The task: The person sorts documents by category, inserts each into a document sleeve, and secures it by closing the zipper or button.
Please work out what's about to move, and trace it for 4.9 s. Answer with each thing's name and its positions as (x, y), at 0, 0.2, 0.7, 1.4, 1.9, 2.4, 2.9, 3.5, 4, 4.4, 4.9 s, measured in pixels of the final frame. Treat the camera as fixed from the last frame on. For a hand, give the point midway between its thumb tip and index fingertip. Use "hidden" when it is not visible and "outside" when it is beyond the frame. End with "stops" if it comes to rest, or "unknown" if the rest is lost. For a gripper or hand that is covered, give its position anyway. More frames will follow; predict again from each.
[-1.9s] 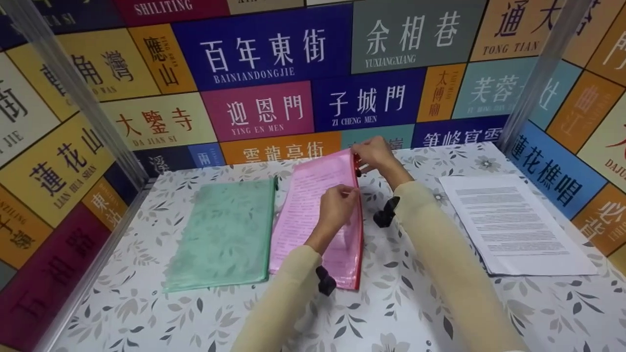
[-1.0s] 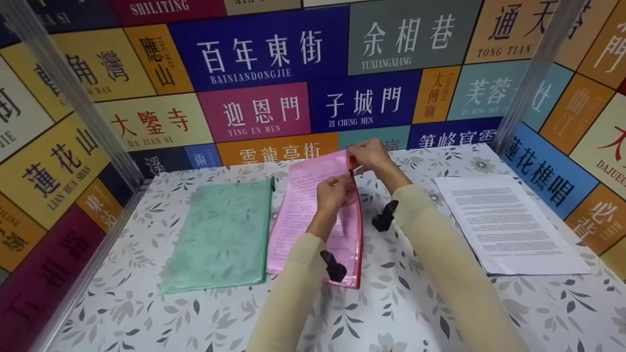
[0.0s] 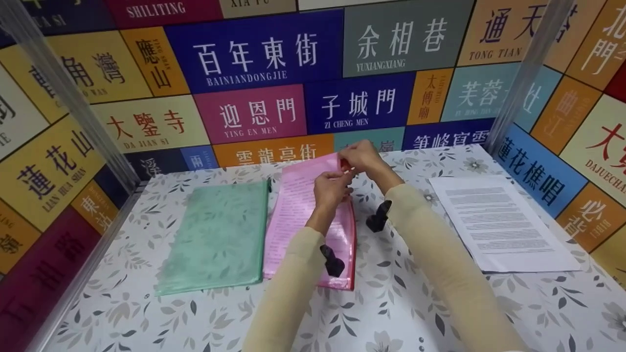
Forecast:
pink zipper sleeve: (309, 220) (309, 221) (308, 220) (309, 221) (309, 220) (311, 218) (314, 212) (318, 204) (327, 198) stops
left hand: (355, 170) (355, 170) (355, 174) (354, 177) (354, 183) (357, 199) (356, 216) (357, 251) (355, 279) (357, 302) (365, 294)
right hand: (345, 155) (344, 155) (344, 154) (345, 153) (346, 153) (347, 150) (350, 145) (361, 131) (371, 122) (376, 120) (371, 124)

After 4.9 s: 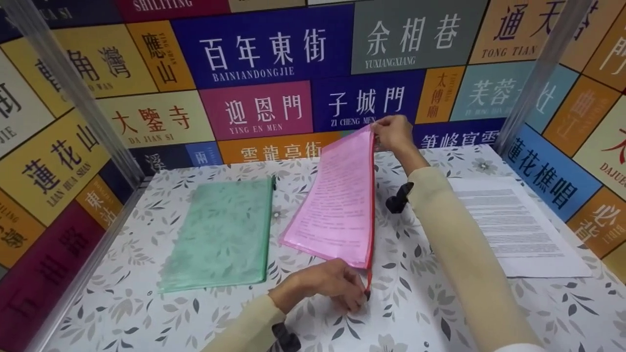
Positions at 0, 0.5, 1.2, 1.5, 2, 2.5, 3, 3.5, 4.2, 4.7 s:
pink zipper sleeve: (336, 198) (331, 214) (330, 224) stops
left hand: (370, 296) (390, 289) (348, 251) (324, 236) (294, 225) (272, 223) (264, 222) (269, 225) unknown
right hand: (379, 123) (373, 137) (383, 162) (397, 168) (424, 181) (464, 192) (502, 204) (542, 218) (561, 236) (559, 241)

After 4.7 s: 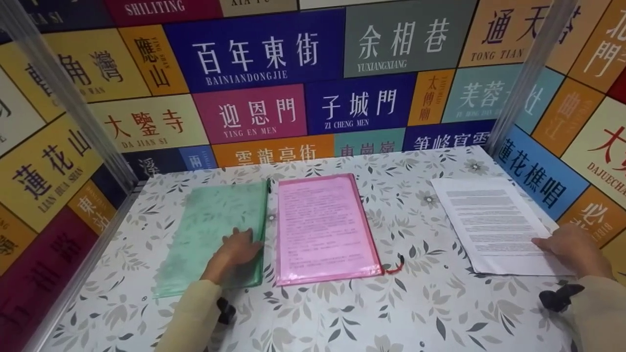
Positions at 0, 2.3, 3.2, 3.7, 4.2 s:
white printed document: (497, 224) (482, 208) (458, 203) (435, 185) (406, 183)
left hand: (262, 231) (255, 236) (251, 233) (245, 227) (243, 225)
right hand: (549, 239) (536, 206) (509, 209) (484, 193) (452, 190)

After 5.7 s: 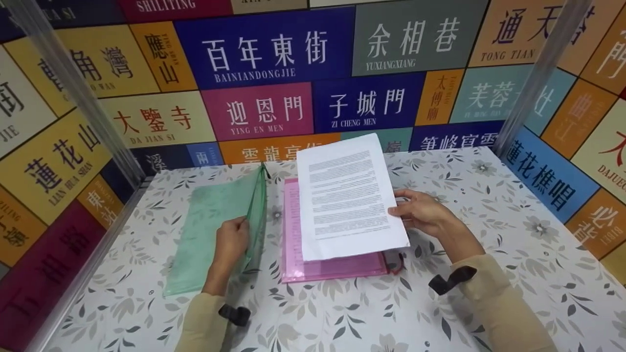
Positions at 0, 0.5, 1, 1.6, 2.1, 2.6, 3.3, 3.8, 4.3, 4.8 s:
white printed document: (347, 198) (333, 201) (316, 205) (309, 210) (311, 211) (304, 207) (299, 198) (299, 198) (296, 201) (290, 193)
right hand: (392, 200) (377, 201) (361, 202) (354, 203) (354, 204) (346, 197) (339, 186) (339, 187) (330, 186) (321, 174)

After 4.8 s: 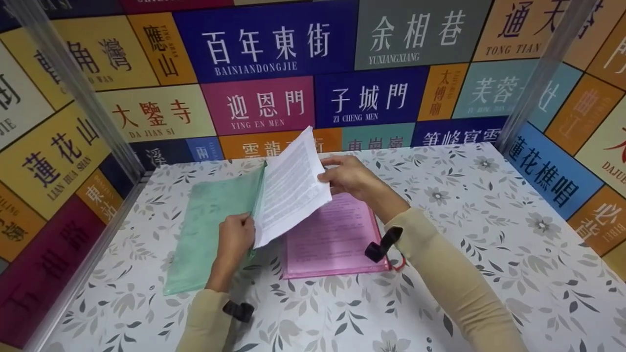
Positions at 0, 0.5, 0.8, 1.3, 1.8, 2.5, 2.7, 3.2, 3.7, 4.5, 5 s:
white printed document: (291, 189) (294, 190) (292, 192) (286, 197) (287, 202) (285, 205) (285, 205) (280, 201) (278, 199) (271, 203) (264, 201)
right hand: (323, 169) (325, 168) (321, 169) (315, 184) (310, 194) (311, 195) (312, 195) (307, 195) (306, 195) (294, 198) (286, 199)

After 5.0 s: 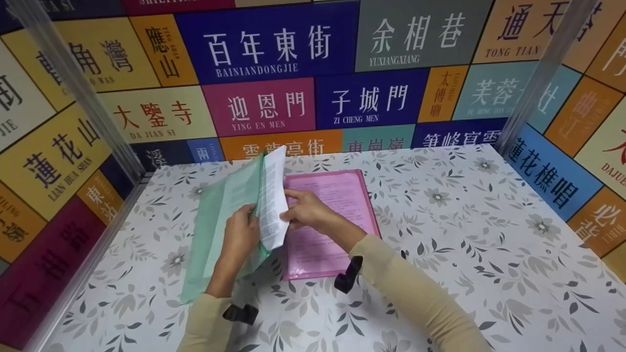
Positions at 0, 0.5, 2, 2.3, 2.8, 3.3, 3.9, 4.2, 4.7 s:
green zipper sleeve: (226, 228) (231, 227) (241, 222) (241, 222) (241, 222) (242, 223) (246, 223) (244, 223) (249, 226)
white printed document: (265, 202) (270, 204) (259, 214) (252, 217) (249, 218) (249, 219) (252, 219) (248, 219) (252, 222)
left hand: (261, 205) (261, 206) (267, 203) (266, 203) (263, 202) (265, 202) (269, 203) (276, 211) (288, 223)
right hand: (287, 200) (296, 186) (287, 189) (294, 182) (306, 167) (303, 152) (302, 157) (301, 154) (303, 151)

